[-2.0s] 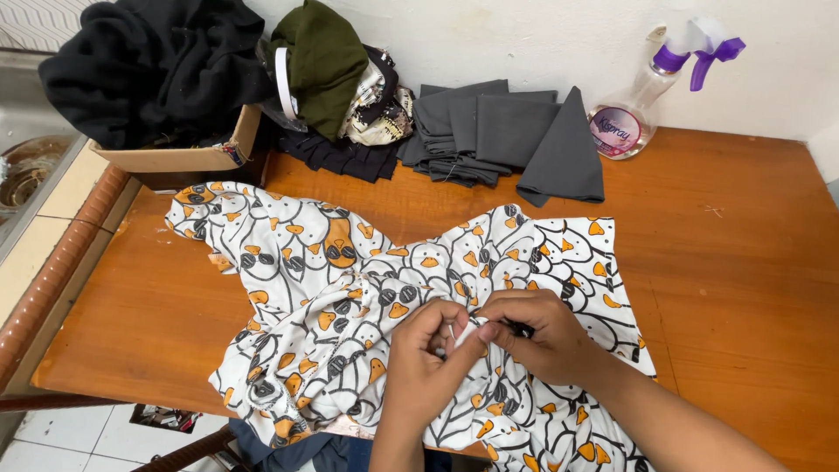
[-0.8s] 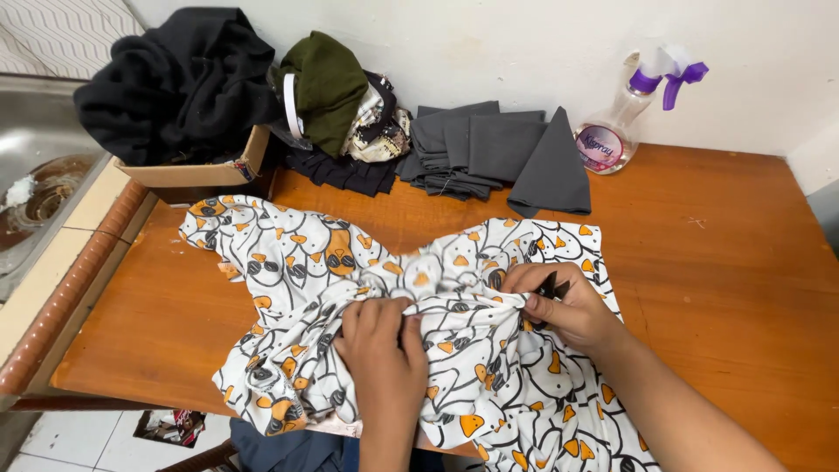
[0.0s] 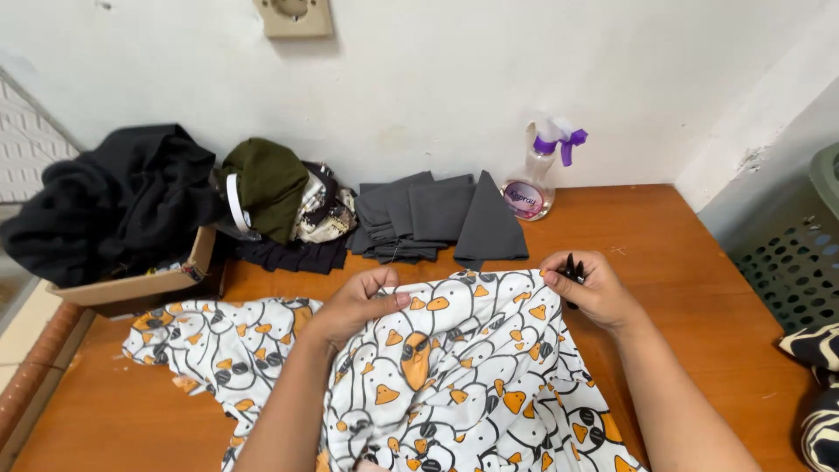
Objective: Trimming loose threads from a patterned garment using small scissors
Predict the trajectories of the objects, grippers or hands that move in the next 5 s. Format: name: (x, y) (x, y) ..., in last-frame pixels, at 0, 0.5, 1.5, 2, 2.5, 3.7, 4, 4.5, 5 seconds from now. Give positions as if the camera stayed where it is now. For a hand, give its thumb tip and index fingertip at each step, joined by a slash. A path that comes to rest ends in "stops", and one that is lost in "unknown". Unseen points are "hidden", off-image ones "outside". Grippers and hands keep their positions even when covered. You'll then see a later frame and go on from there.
white duck-print garment: (433, 367) (397, 372) (385, 366) (389, 366) (390, 368) (413, 376) stops
small black thread snips: (573, 275) (560, 276) (481, 379) (495, 356) (487, 360) (501, 318) (502, 339) (510, 309) (511, 330)
left hand: (409, 290)/(386, 293) (381, 284)/(385, 269) (367, 262)/(373, 267) (359, 261)/(368, 262) (360, 260)/(367, 261) (458, 340)/(469, 331) (454, 323)/(464, 322) (448, 318)/(460, 320) (450, 321)/(458, 319)
right hand: (540, 273)/(539, 274) (532, 269)/(531, 273) (446, 410)/(451, 382) (471, 388)/(480, 367) (465, 381)/(447, 359) (470, 312)/(468, 314) (462, 328)/(460, 321) (489, 294)/(482, 305) (487, 357)/(478, 324)

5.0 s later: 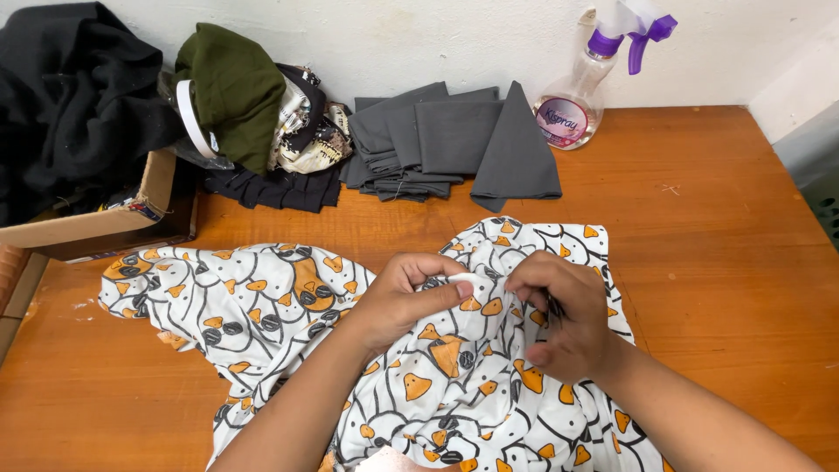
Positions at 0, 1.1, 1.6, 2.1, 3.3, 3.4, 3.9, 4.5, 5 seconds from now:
small black thread snips: (553, 307) (505, 299) (517, 298) (500, 294) (511, 299) (510, 300) (502, 301) (496, 300) (528, 320)
left hand: (470, 287)/(479, 284) (473, 302)/(480, 290) (474, 301)/(479, 290) (473, 300)/(476, 288) (473, 303)/(477, 288) stops
right hand: (521, 343)/(508, 293) (490, 298)/(488, 279) (495, 291)/(498, 273) (494, 294)/(490, 284) (494, 290)/(493, 290) (492, 294)/(493, 291) (487, 296)/(483, 293) (491, 294)/(486, 295) (480, 310)/(480, 290)

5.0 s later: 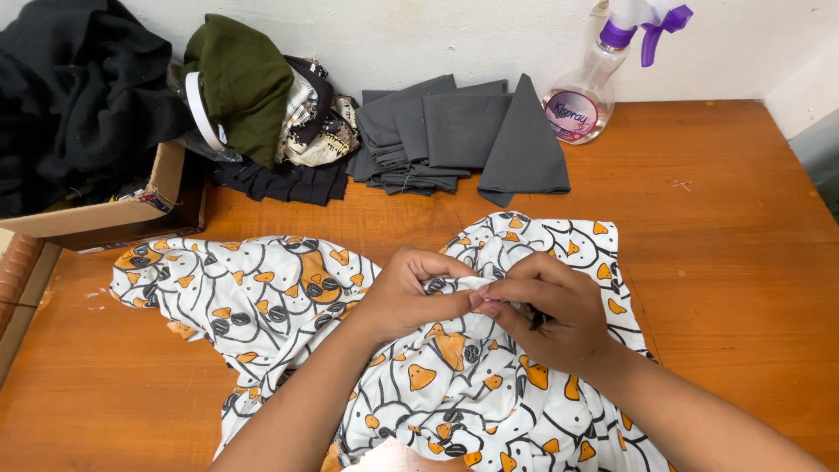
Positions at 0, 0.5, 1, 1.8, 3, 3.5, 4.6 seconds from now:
small black thread snips: (535, 315) (562, 281) (536, 297) (534, 301) (537, 299) (520, 299) (500, 292)
left hand: (481, 301)/(486, 289) (480, 300)/(487, 286) (480, 299)/(492, 285) (481, 292)/(496, 292) (479, 319)/(490, 308) (471, 282)/(479, 266) (475, 294)/(480, 278)
right hand: (486, 304)/(487, 284) (535, 259)/(518, 272) (499, 276)/(495, 292) (503, 274)/(494, 301) (504, 281)/(507, 280) (490, 296)/(492, 271) (492, 292)/(484, 278)

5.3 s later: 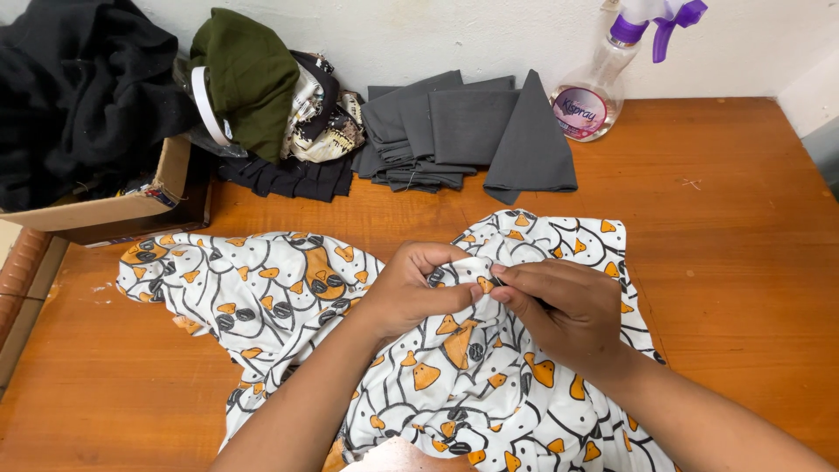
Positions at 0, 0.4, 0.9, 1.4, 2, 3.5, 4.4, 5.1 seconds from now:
small black thread snips: (522, 292) (550, 265) (554, 277) (563, 272) (562, 271) (562, 263) (570, 266) (571, 264)
left hand: (480, 293)/(486, 280) (472, 275)/(485, 280) (466, 276)/(473, 284) (406, 248)/(406, 265) (415, 249)/(418, 262) (334, 207)/(349, 202) stops
right hand: (504, 285)/(496, 274) (555, 271)/(516, 251) (527, 255)/(516, 277) (543, 246)/(532, 272) (542, 247)/(532, 271) (520, 248)/(524, 254) (539, 238)/(532, 259) (538, 238)/(533, 257)

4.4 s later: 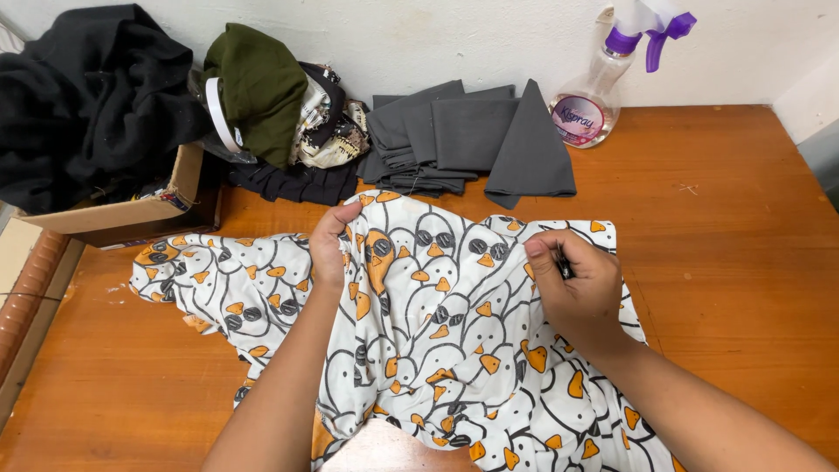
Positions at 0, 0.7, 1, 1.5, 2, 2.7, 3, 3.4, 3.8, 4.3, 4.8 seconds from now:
white duck-print garment: (419, 330) (418, 332) (423, 331) (425, 333) (423, 330) (448, 334) (466, 343) (468, 333) (470, 331) (444, 330) (438, 332)
small black thread snips: (564, 265) (565, 263) (606, 248) (625, 240) (713, 197) (644, 252) (655, 258) (736, 248) (728, 244) (705, 267) (707, 259)
left hand: (341, 209)/(355, 206) (340, 210)/(354, 207) (339, 212)/(353, 207) (328, 213)/(340, 210) (408, 241)/(407, 253) (424, 253)/(438, 255) (446, 254)/(444, 208) (622, 295)/(565, 271) (590, 276)/(575, 304) (563, 258)/(550, 291) (563, 263)/(553, 291)
right hand: (534, 238)/(527, 259) (533, 238)/(528, 256) (592, 220)/(561, 239) (609, 205)/(596, 244) (667, 177)/(670, 217) (603, 264)/(648, 274) (623, 252)/(667, 272) (686, 233)/(715, 262) (683, 234)/(704, 259) (641, 265)/(697, 278) (655, 248)/(693, 272)

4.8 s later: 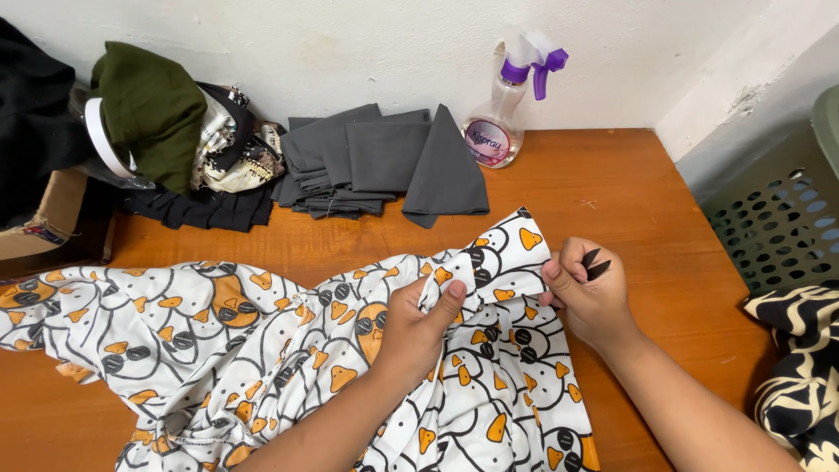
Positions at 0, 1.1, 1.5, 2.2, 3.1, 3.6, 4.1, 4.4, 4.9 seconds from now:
white duck-print garment: (343, 357) (344, 360) (344, 360) (393, 351) (382, 350) (383, 351) (385, 351) (372, 347) (370, 347)
small black thread snips: (590, 269) (597, 268) (597, 266) (580, 252) (562, 263) (567, 263) (562, 261) (547, 282) (549, 283)
left hand: (460, 280)/(455, 307) (454, 267)/(439, 320) (450, 264)/(437, 317) (409, 245)/(423, 265) (369, 257)/(382, 246) (369, 257)/(381, 246) (348, 258)/(359, 246) (317, 247)/(328, 236) (322, 237)/(335, 225)
right hand: (547, 261)/(581, 282) (557, 256)/(590, 280) (565, 258)/(592, 282) (531, 246)/(571, 267) (515, 266)/(564, 272) (521, 259)/(564, 275) (517, 271)/(560, 273) (505, 299)/(546, 284) (505, 296)/(546, 284)

